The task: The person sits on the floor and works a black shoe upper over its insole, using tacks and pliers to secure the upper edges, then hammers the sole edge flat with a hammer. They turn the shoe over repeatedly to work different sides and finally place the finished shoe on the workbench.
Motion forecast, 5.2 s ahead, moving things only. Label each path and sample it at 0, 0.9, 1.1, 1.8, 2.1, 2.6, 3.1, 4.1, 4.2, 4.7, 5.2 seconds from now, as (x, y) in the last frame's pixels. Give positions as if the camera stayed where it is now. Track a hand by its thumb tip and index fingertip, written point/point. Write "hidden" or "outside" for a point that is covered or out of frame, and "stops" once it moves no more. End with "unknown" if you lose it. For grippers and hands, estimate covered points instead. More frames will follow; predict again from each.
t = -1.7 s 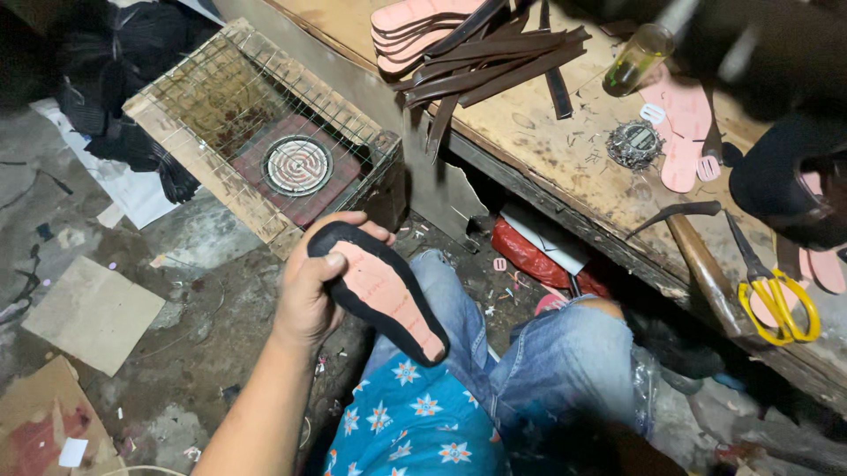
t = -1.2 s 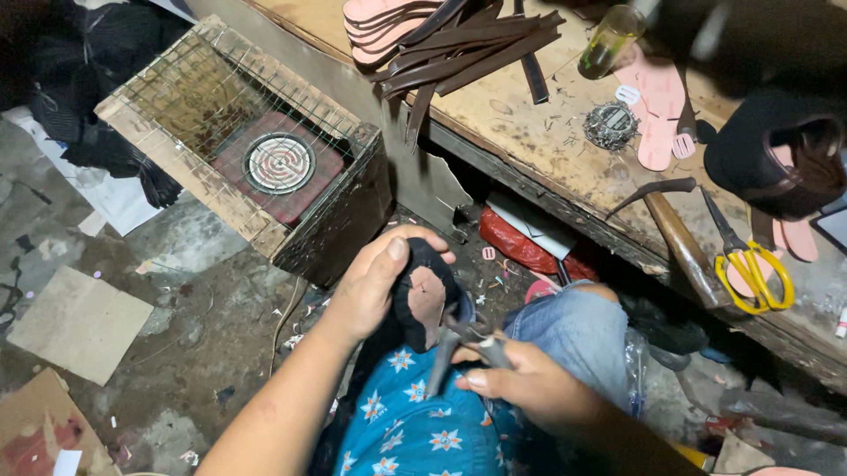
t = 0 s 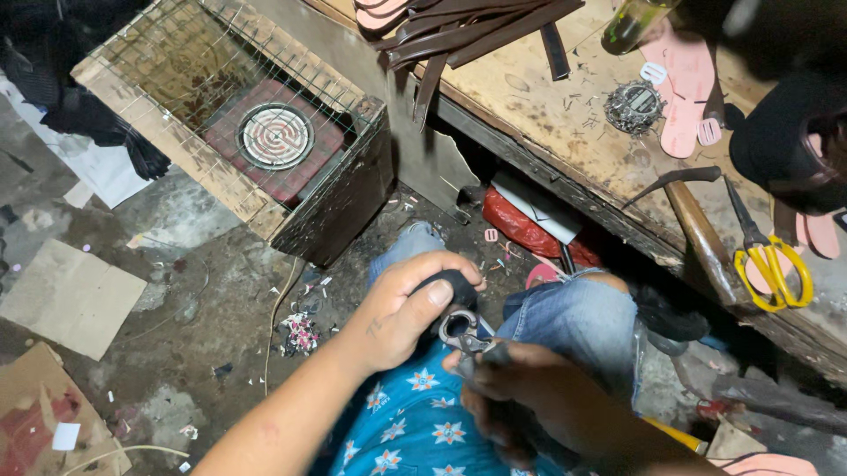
black shoe on wooden last: (447, 294) (392, 269) (393, 278) (348, 313) (342, 356) (176, 305) (234, 213) (286, 168) (286, 174) (285, 218) (284, 266)
grey-handled pincer pliers: (479, 364) (618, 137) (601, 133) (606, 155) stops
brown leather strip: (785, 222) (785, 222) (785, 222) hidden hidden hidden hidden (801, 224) (802, 223) outside outside
left hand: (443, 286)/(471, 281) (356, 214)/(387, 209) (372, 239)/(389, 219) (242, 313)/(308, 291) (256, 360)/(313, 375) (169, 368)/(170, 336) (226, 228)/(229, 217) (262, 160)/(278, 159) unknown
right hand: (481, 357)/(454, 371) (594, 146)/(622, 122) (578, 152)/(616, 115) (452, 294)/(439, 285) (426, 357)/(410, 312) (540, 300)/(546, 261) (593, 294)/(604, 274) (800, 234)/(827, 244) (789, 230)/(817, 245) outside outside

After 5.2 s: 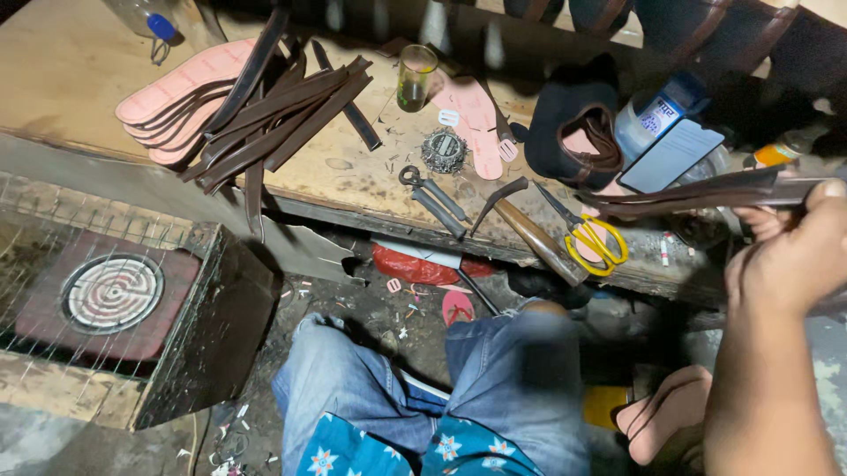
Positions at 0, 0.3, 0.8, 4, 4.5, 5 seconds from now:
black shoe on wooden last: (158, 434) (168, 468) (324, 433) (313, 388) stops
brown leather strip: (708, 194) (577, 278) (463, 367) (49, 352) (41, 342) (141, 375)
brown leather strip: (708, 205) (595, 286) (482, 346) (517, 153) stops
left hand: (29, 457)/(56, 439) (122, 407)/(144, 395) (321, 345)/(302, 329) outside/(3, 338) outside outside
right hand: (820, 192)/(807, 183) (703, 184)/(706, 188) (479, 259)/(475, 257) unknown

